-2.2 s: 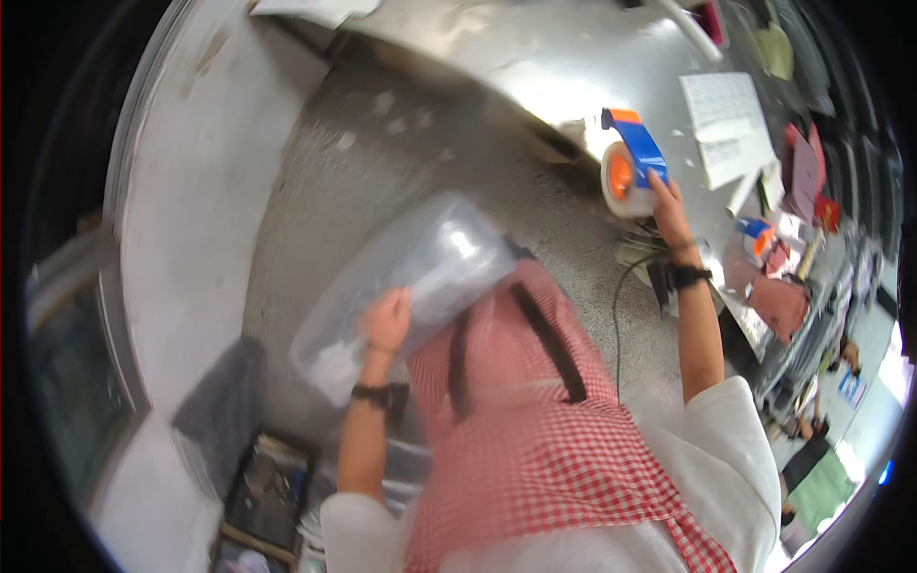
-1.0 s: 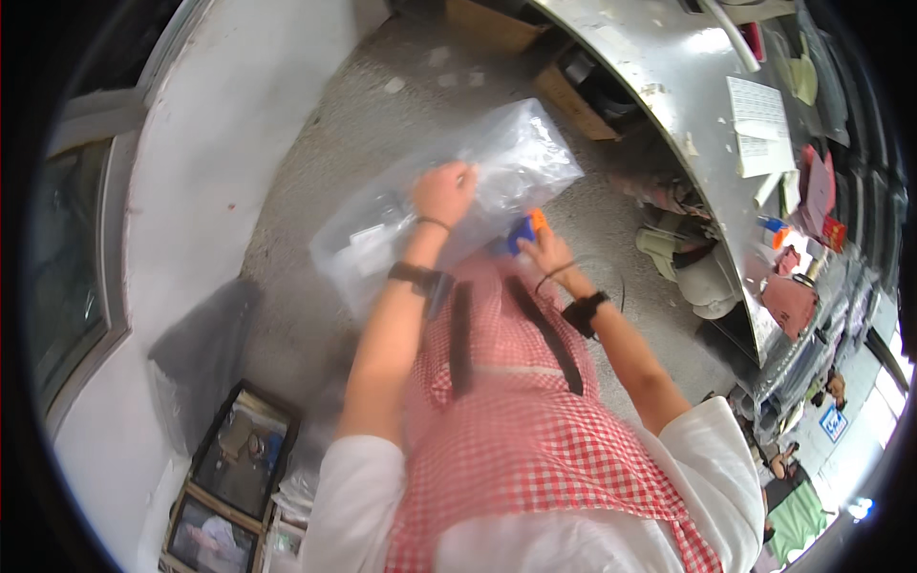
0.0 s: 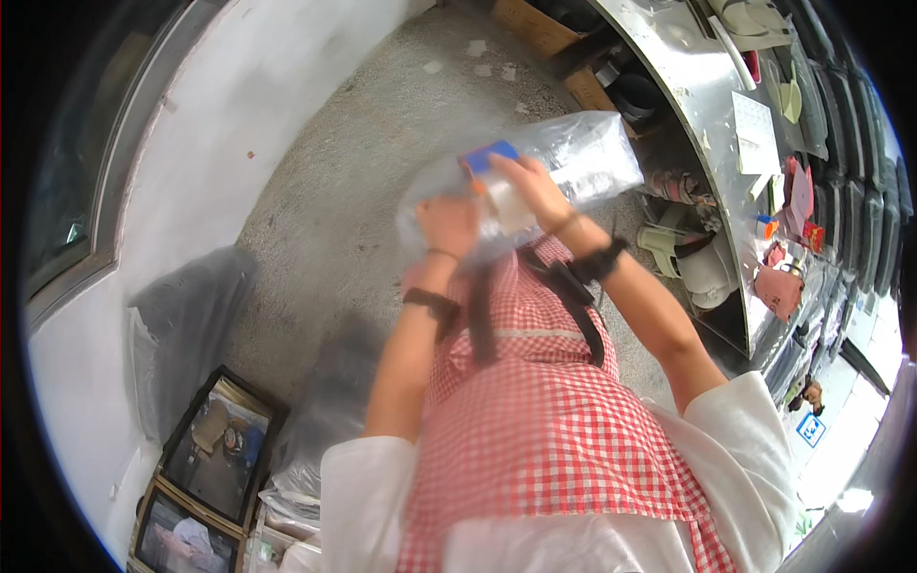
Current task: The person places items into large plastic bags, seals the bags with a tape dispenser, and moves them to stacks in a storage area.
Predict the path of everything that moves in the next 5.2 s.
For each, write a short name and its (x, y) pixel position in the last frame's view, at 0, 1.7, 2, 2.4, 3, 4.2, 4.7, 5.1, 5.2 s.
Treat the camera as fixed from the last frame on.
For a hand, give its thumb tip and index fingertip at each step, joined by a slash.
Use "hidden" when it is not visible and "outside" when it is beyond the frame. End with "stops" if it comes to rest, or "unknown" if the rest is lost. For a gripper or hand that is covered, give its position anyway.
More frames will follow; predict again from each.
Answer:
blue and orange tape dispenser: (494, 183) (710, 96) stops
small clear plastic bag of dark items: (530, 179) (525, 139) (577, 100) hidden hidden hidden hidden hidden hidden
left hand: (470, 201)/(462, 209) (427, 222)/(412, 229) (476, 104)/(472, 109) unknown
right hand: (493, 162)/(493, 169) (599, 102)/(602, 82) (653, 118)/(646, 116) (758, 120)/(738, 106) unknown

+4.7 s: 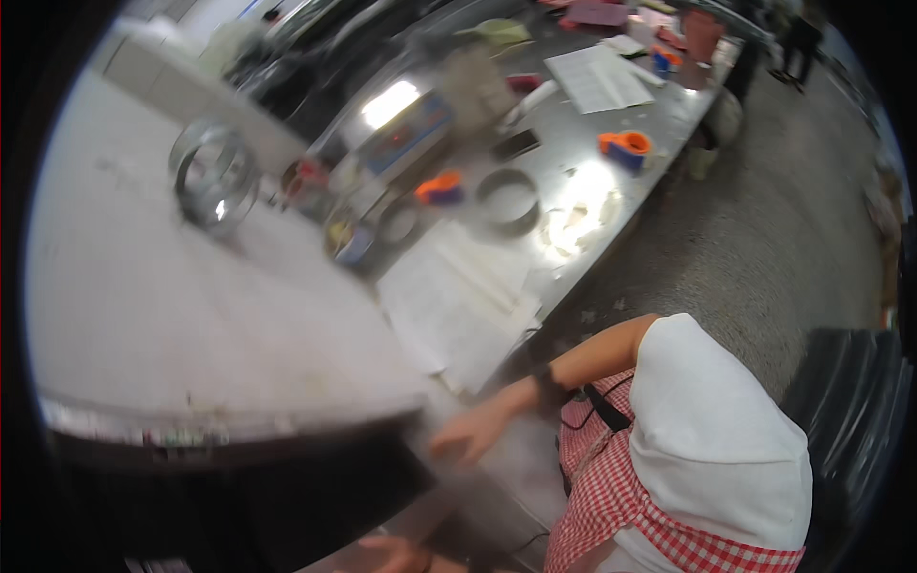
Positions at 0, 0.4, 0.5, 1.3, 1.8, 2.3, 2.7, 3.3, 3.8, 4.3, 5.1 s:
left hand: (358, 540)/outside (311, 444)/(275, 498) (298, 426)/(261, 474) (493, 267)/(466, 252) (778, 183)/(777, 172) (788, 121)/(785, 118) (819, 98)/(819, 97) (797, 69)/(793, 70) (772, 17)/(767, 14) outside outside
right hand: (466, 470)/(436, 464) (578, 373)/(569, 368) (589, 369)/(581, 364) (778, 272)/(774, 263) unknown

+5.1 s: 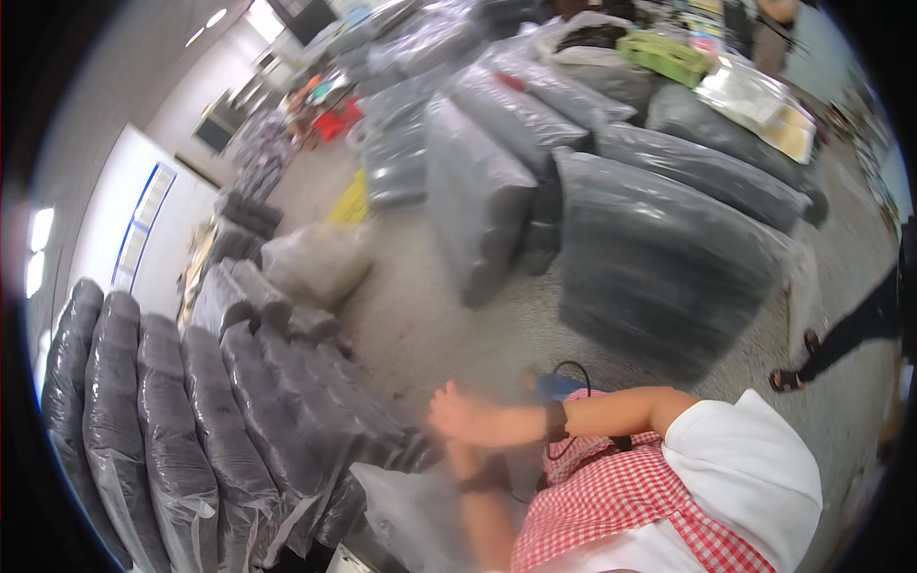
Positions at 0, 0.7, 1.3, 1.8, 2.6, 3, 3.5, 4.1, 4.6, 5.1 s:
large clear plastic bag of dark items: (397, 150) (397, 150) (397, 150) (397, 150) (416, 132) (388, 128) (361, 146) (390, 134) (396, 138) (366, 133)
left hand: (495, 415)/(481, 399) (314, 277)/(308, 274) (321, 195)/(319, 187) (351, 120)/(352, 106) (382, 103)/(382, 105) (337, 111)/(335, 111) (301, 136)/(302, 131) (331, 125)/(332, 125) (339, 98)/(337, 98) (318, 132)/(319, 132)
right hand: (449, 427)/(443, 417) (305, 271)/(302, 271) (375, 167)/(378, 165) (386, 143)/(389, 141) (371, 152)/(373, 153) (397, 86)/(409, 75) (381, 82)/(380, 84) (416, 78)/(421, 71) (413, 81)/(418, 78) (380, 94)/(383, 96)

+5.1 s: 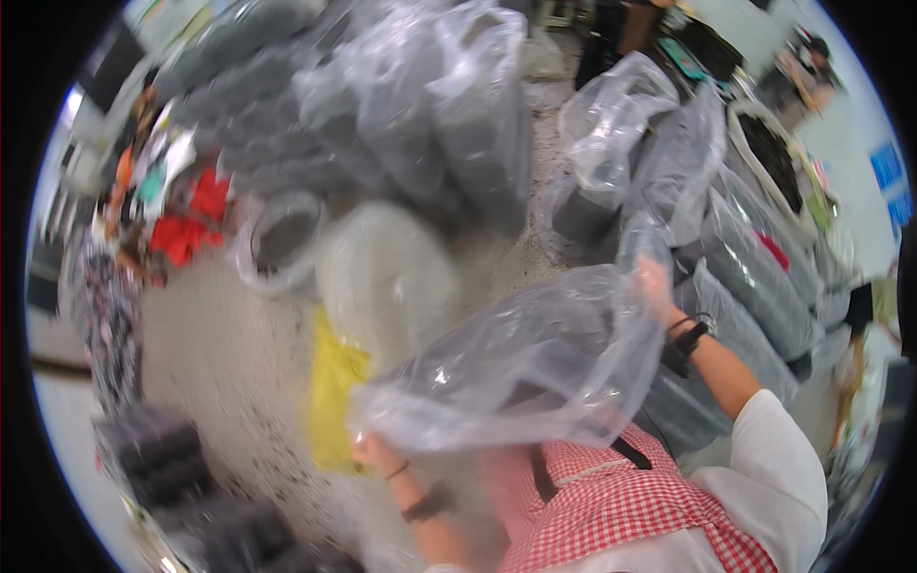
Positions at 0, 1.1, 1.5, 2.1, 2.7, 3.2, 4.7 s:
large clear plastic bag of dark items: (513, 358) (646, 441) (666, 433) (727, 428) stops
left hand: (376, 425)/(373, 420) (496, 354)/(500, 355) (647, 341)/(641, 329) (731, 426)/(730, 419) (777, 418)/(775, 417) (836, 402)/(835, 401) (821, 527)/(819, 530)
right hand: (625, 284)/(629, 286) (768, 480)/(763, 481) (749, 471)/(748, 466) (727, 550)/(726, 550) (826, 500)/(827, 499) (861, 473)/(863, 471) unknown

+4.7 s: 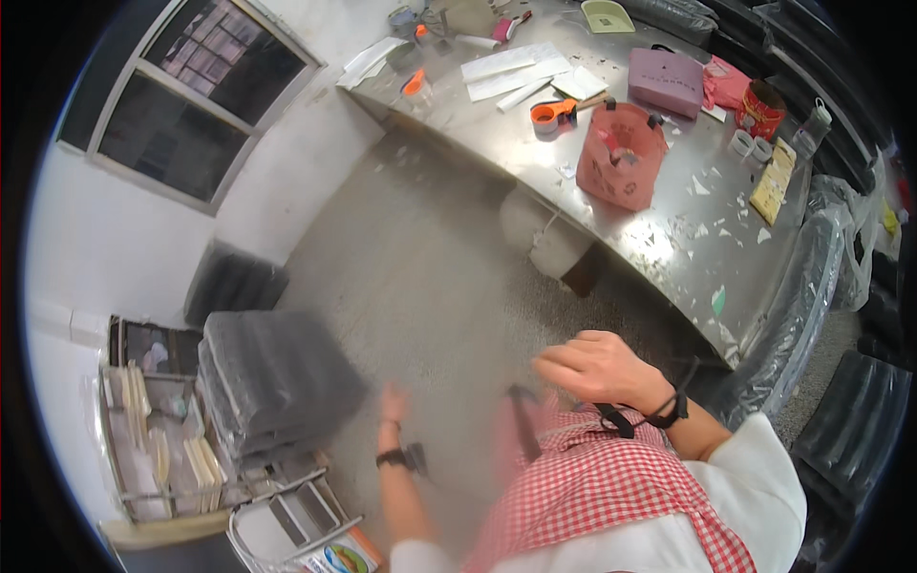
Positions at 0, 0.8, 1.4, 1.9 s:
blue and orange tape dispenser: (415, 86) hidden hidden (720, 455)
left hand: (410, 390)/(397, 379) (464, 78)/(461, 61) (530, 76)/(529, 59) (697, 399)/(715, 416)
right hand: (564, 379)/(547, 365) (482, 196)/(487, 191) (485, 276)/(492, 277) (635, 491)/(658, 478)

